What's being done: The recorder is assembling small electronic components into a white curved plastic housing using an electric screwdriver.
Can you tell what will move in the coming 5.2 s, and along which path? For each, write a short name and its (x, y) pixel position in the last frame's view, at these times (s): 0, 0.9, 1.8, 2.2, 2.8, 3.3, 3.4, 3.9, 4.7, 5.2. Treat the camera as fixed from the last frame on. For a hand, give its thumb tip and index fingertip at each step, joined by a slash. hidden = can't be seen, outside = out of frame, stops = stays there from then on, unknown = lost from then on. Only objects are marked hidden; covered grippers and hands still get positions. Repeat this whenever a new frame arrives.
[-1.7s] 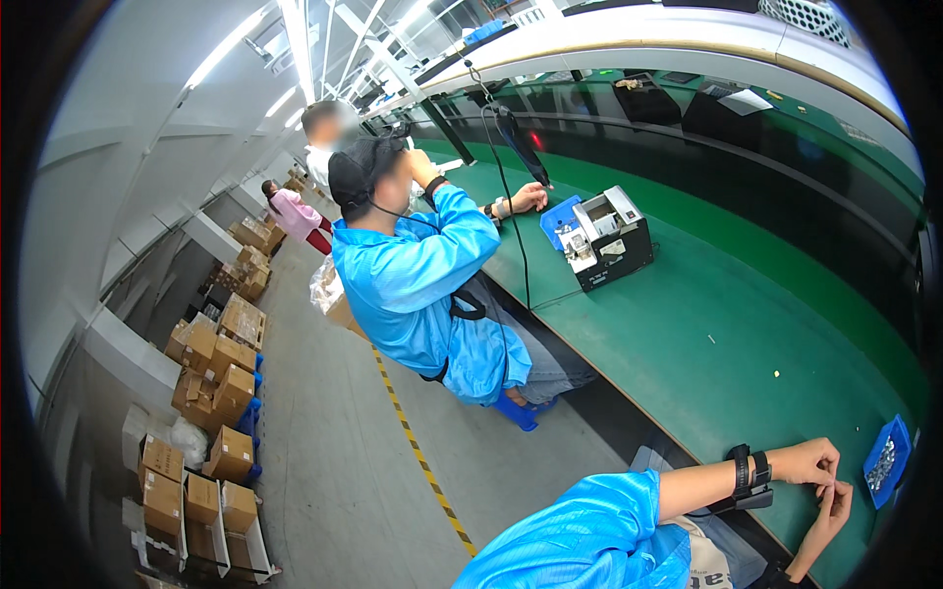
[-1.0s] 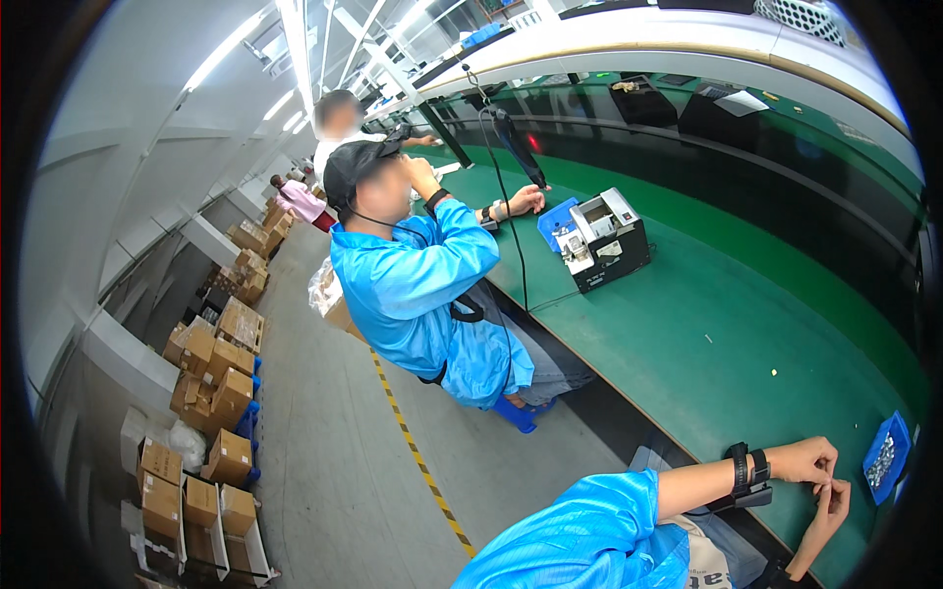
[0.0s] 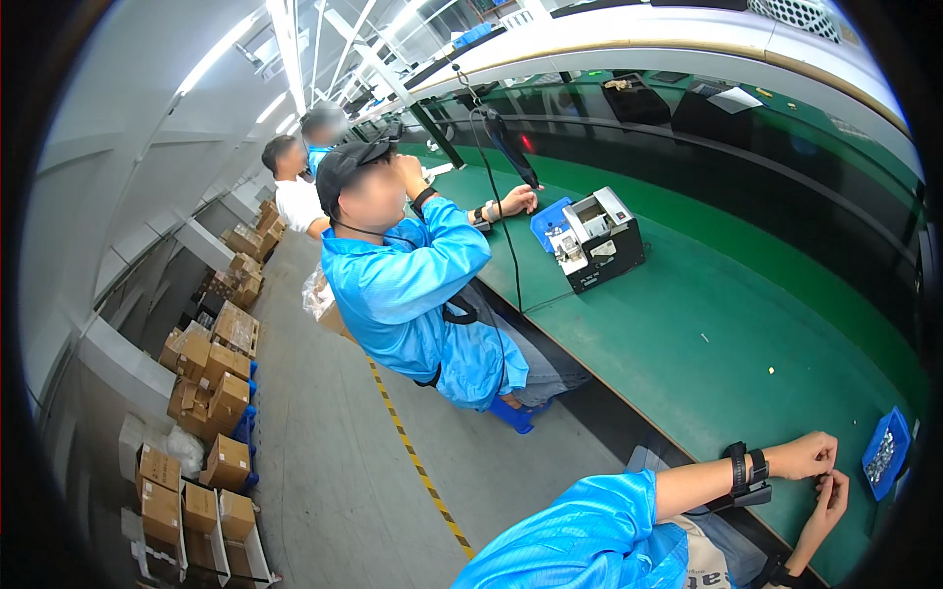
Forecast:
left hand: (829, 465)/(822, 466) (829, 471)/(824, 465) (824, 466)/(816, 473) (823, 474)/(809, 481) (819, 483)/(809, 483) (826, 466)/(815, 469) (826, 464)/(815, 466) (832, 452)/(824, 452) (827, 456)/(819, 450) (826, 462)/(820, 465)
right hand: (830, 478)/(826, 477) (829, 476)/(824, 477) (829, 473)/(830, 468) (820, 485)/(822, 482) (813, 498)/(817, 496) (830, 473)/(830, 472) (831, 471)/(831, 469) (834, 462)/(834, 458) (834, 453)/(834, 457) (833, 472)/(832, 478)

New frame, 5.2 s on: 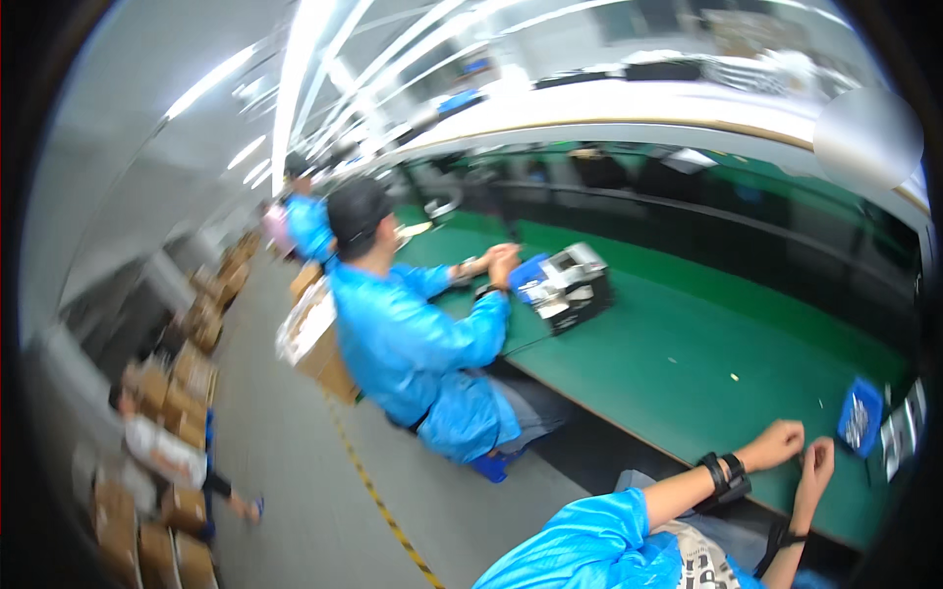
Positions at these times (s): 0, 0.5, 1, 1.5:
right hand: (810, 446)/(810, 451) (819, 453)/(823, 445) (835, 455)/(840, 452) (864, 378)/(878, 350)

